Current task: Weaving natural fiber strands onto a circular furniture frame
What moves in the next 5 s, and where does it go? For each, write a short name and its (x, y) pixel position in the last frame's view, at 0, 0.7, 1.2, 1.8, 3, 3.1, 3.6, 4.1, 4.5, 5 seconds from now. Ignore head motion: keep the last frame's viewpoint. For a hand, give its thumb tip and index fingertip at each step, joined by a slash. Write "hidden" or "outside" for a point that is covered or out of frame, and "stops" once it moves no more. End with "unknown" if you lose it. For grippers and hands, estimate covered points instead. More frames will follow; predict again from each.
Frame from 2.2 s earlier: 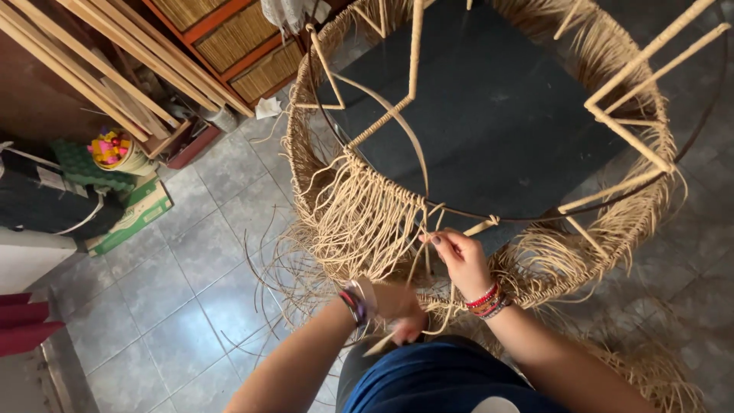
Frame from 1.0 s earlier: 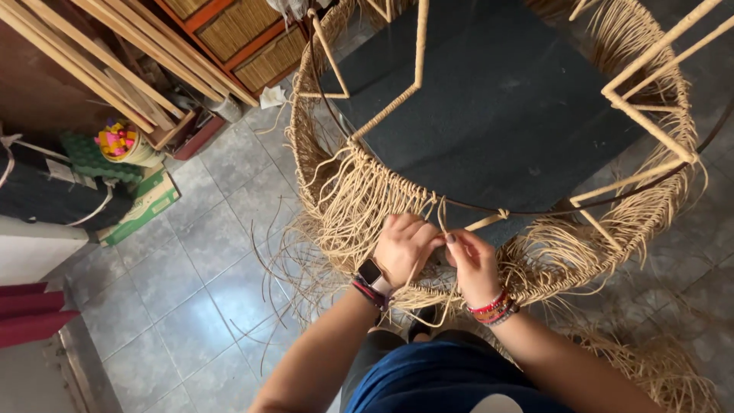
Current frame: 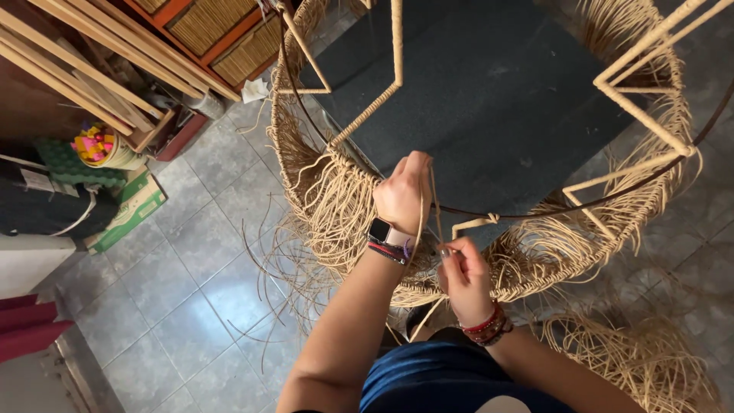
tan fiber strand: (437, 210) (428, 238) (418, 221) hidden hidden hidden hidden hidden hidden hidden
left hand: (427, 159)/(425, 162) (424, 259)/(436, 268) (431, 229)/(440, 229) (381, 279)/(380, 268) outside outside outside outside outside outside
right hand: (447, 256)/(442, 254) (435, 285)/(431, 285) (429, 210)/(428, 203) (441, 269)/(444, 243) outside outside outside outside outside outside

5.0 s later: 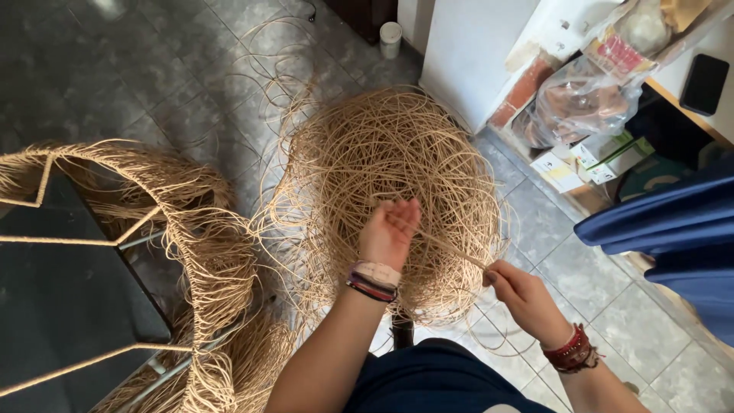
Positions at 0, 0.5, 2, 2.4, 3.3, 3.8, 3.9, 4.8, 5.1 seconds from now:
tan fiber strand: (450, 248) (451, 249) (494, 260) (493, 297) (458, 240) (486, 252) (474, 274) (456, 281) (444, 316)
left hand: (386, 203)/(398, 205) (412, 220)/(427, 226) (470, 291)/(482, 282) (485, 306)/(491, 317) (433, 237)/(441, 230) (433, 229)/(439, 237) (419, 221)/(434, 230) (386, 247)/(407, 255) (425, 300)/(451, 285)
right hand: (487, 274)/(482, 284) (499, 267)/(485, 272) (498, 253)/(499, 267) (485, 242)/(480, 249) (463, 243)/(462, 254) (500, 276)/(500, 293) (519, 288)/(519, 309) (506, 289)/(488, 303) (462, 312)/(449, 329)

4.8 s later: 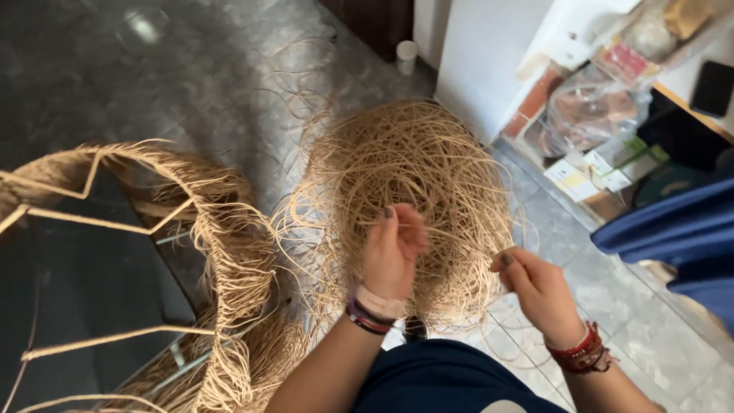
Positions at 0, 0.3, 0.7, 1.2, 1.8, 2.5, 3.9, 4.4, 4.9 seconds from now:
tan fiber strand: (461, 245) (449, 270) (423, 262) (383, 289) (220, 370) outside outside outside (78, 386)
left hand: (397, 211)/(415, 217) (430, 248)/(455, 239) (364, 239)/(385, 239) (367, 308)/(364, 291) outside outside outside outside outside
right hand: (508, 257)/(492, 272) (466, 271)/(454, 289) (489, 279)/(479, 284) (394, 290)/(395, 289) (260, 331)/(264, 331) outside outside (86, 359)/(98, 364) (70, 345)/(64, 360)

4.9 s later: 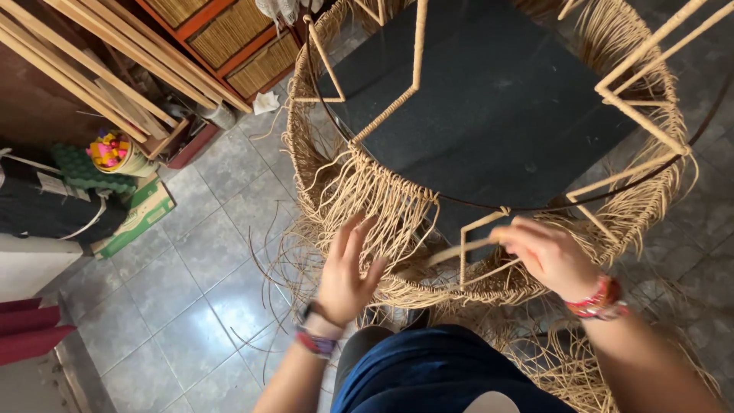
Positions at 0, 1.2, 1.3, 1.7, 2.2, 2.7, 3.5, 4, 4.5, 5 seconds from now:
tan fiber strand: (461, 249) (468, 221) (469, 221) (457, 227) (449, 237) (442, 235) (439, 233) stops
left hand: (387, 262)/(381, 228) (466, 202)/(463, 199) (466, 212)/(459, 205) (456, 267)/(453, 267) (456, 286)/(453, 292) (463, 267)/(464, 283) (455, 264)/(451, 283) (432, 306)/(427, 314) (449, 251)/(459, 257) (436, 300)/(435, 305)
right hand: (510, 240)/(491, 235) (475, 230)/(473, 218) (474, 232)/(468, 225) (465, 240)/(458, 243) (455, 234)/(452, 236) (444, 236)/(440, 239) (441, 237)/(435, 237) stops

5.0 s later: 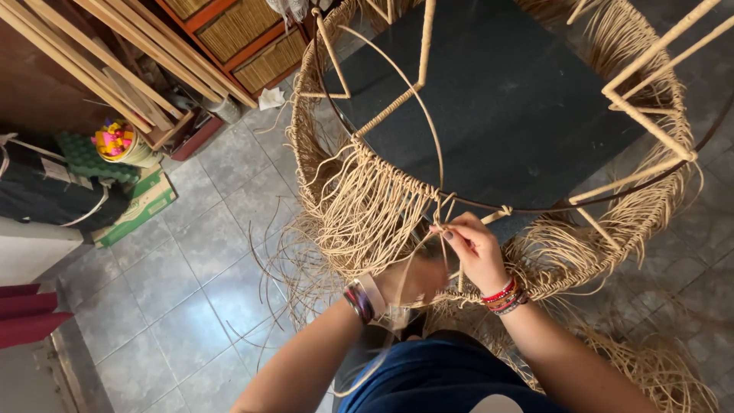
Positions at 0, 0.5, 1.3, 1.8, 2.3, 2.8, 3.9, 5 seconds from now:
tan fiber strand: (437, 229) (439, 226) (447, 227) (453, 209) (453, 203) (452, 204) (440, 229) hidden
left hand: (434, 298)/(433, 303) (437, 284)/(423, 289) (443, 236)/(446, 232) (447, 180)/(444, 182) (449, 155)/(446, 159) (451, 149)/(440, 159) (438, 245)/(446, 257) outside
right hand: (441, 232)/(435, 229) (439, 232)/(433, 231) (446, 243)/(437, 245) (463, 239)/(451, 235) (461, 248)/(448, 252) (460, 251)/(445, 256) (463, 235)/(464, 230) outside

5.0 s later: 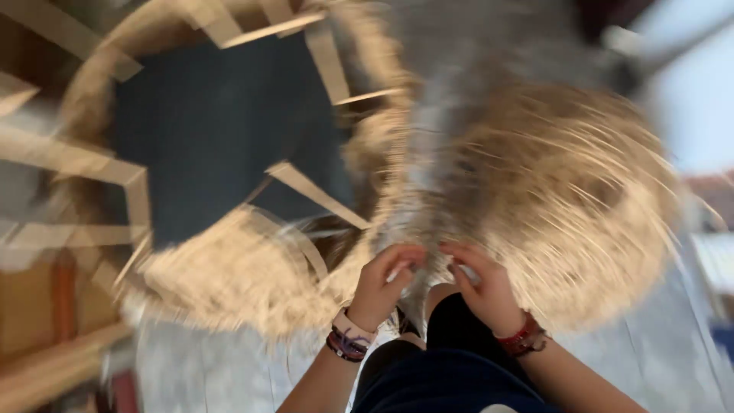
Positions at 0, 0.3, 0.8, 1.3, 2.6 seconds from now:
tan fiber strand: hidden hidden (684, 221) (717, 208) outside
left hand: (419, 267)/(424, 249) (560, 263)/(568, 251) (649, 242)/(663, 242) (674, 249)/(690, 267) (733, 303)/outside
right hand: (453, 264)/(439, 247) (579, 285)/(581, 262) (682, 230)/(679, 222) (716, 213)/(706, 224) outside/(722, 281)

